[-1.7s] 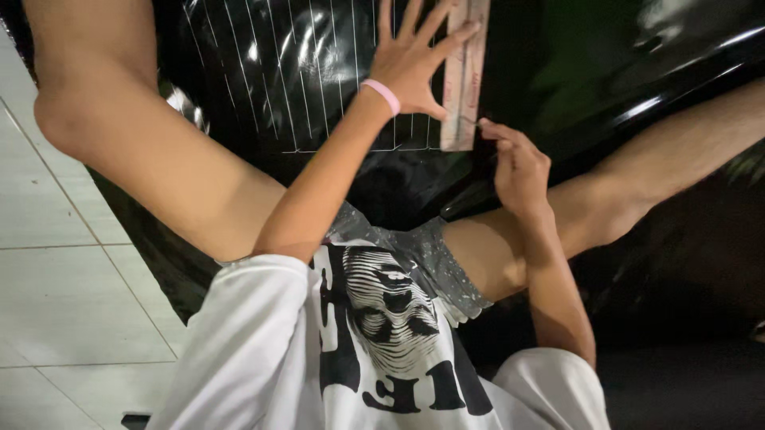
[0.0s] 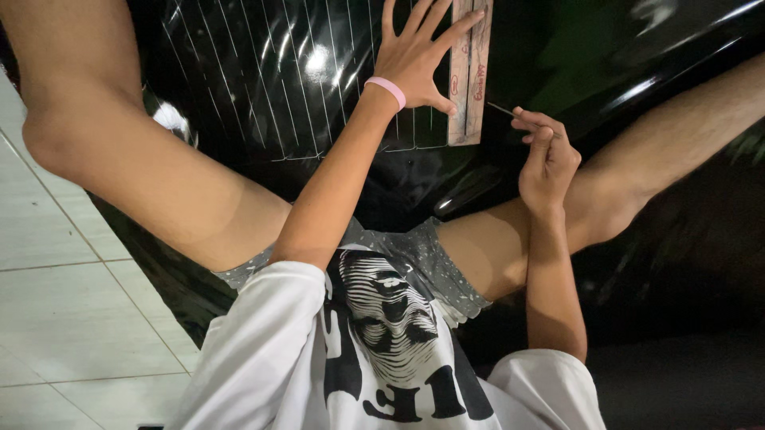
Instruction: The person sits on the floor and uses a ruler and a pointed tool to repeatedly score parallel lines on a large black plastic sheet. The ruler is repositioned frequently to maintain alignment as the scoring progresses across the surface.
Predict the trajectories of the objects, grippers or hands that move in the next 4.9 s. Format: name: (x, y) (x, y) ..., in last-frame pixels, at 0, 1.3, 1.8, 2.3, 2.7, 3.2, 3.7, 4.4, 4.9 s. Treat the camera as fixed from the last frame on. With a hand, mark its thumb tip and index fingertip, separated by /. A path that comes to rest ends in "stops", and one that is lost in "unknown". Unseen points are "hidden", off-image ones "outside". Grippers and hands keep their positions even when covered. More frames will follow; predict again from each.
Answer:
pinkish ruler with red markings: (470, 62) (476, 58) (473, 59) (474, 61) (477, 60) (489, 60) stops
thin pointed metal scoring tool: (502, 110) hidden hidden hidden (496, 119) (508, 112) (517, 106) (548, 10) hidden
left hand: (451, 116)/(479, 12) (455, 114)/(484, 13) (451, 111)/(484, 9) (452, 113)/outside (457, 111)/(487, 4) (464, 107)/(494, 8) (467, 107)/(491, 7) (467, 111)/(497, 6) (469, 112)/(497, 10)
right hand: (543, 122)/(526, 112) (516, 60)/(505, 40) (499, 163)/(488, 152) (513, 14)/(500, 4) (520, 141)/(504, 126) (541, 127)/(527, 116) (552, 121)/(536, 109) (589, 30)/(570, 11) unknown

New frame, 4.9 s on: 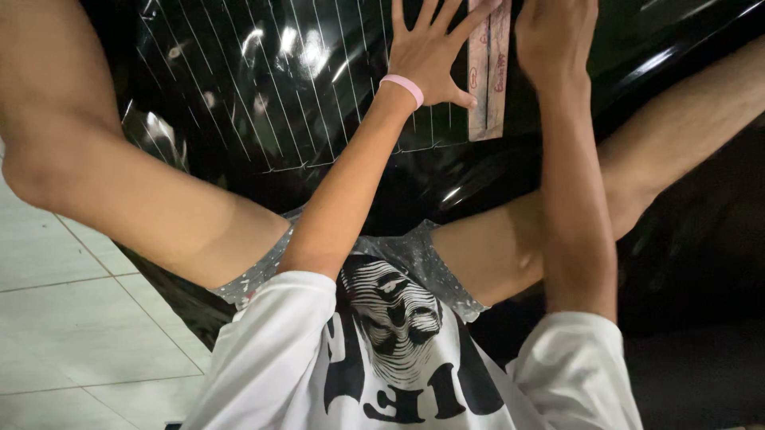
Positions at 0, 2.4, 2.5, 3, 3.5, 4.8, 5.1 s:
pinkish ruler with red markings: (489, 57) (533, 9) (536, 7) (502, 17) outside (458, 31) (453, 40)
left hand: (467, 108)/(491, 2) (110, 165)/(108, 156) (177, 183)/(168, 176) (277, 235)/(240, 233) (264, 243)/(220, 243) (438, 90)/outside (435, 89)/outside

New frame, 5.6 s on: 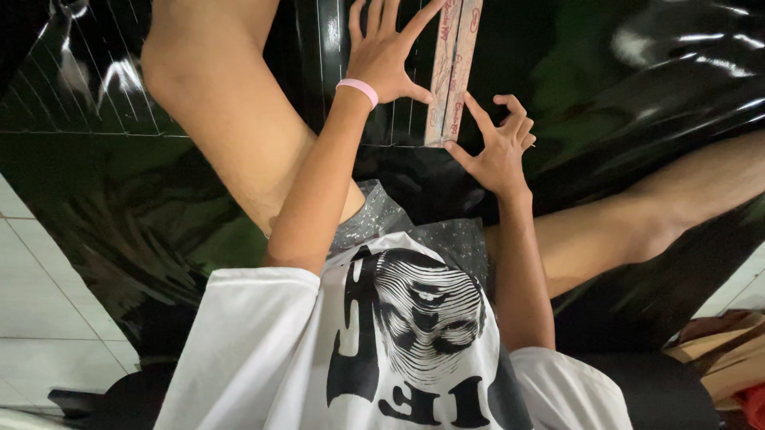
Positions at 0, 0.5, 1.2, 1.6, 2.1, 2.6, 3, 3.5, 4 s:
pinkish ruler with red markings: (453, 61) (450, 57) (452, 58) (445, 62) (446, 62) (442, 70) (447, 72) (449, 69) (472, 69)
thin pointed metal scoring tool: hidden hidden hidden (548, 25) hidden hidden hidden hidden (490, 125)
left hand: (431, 105)/outside (429, 105)/outside (428, 107)/outside (420, 111)/outside (422, 117)/(461, 2) (420, 114)/(457, 2) (421, 113)/(442, 3) (424, 118)/(452, 11) (446, 123)/(481, 21)
right hand: (446, 149)/(467, 99) (444, 148)/(464, 100) (445, 147)/(468, 97) (562, 47)/(552, 29) (504, 5)/outside (447, 177)/(433, 167) (491, 83)/(479, 65) (469, 159)/(458, 150) (526, 139)/(511, 130)

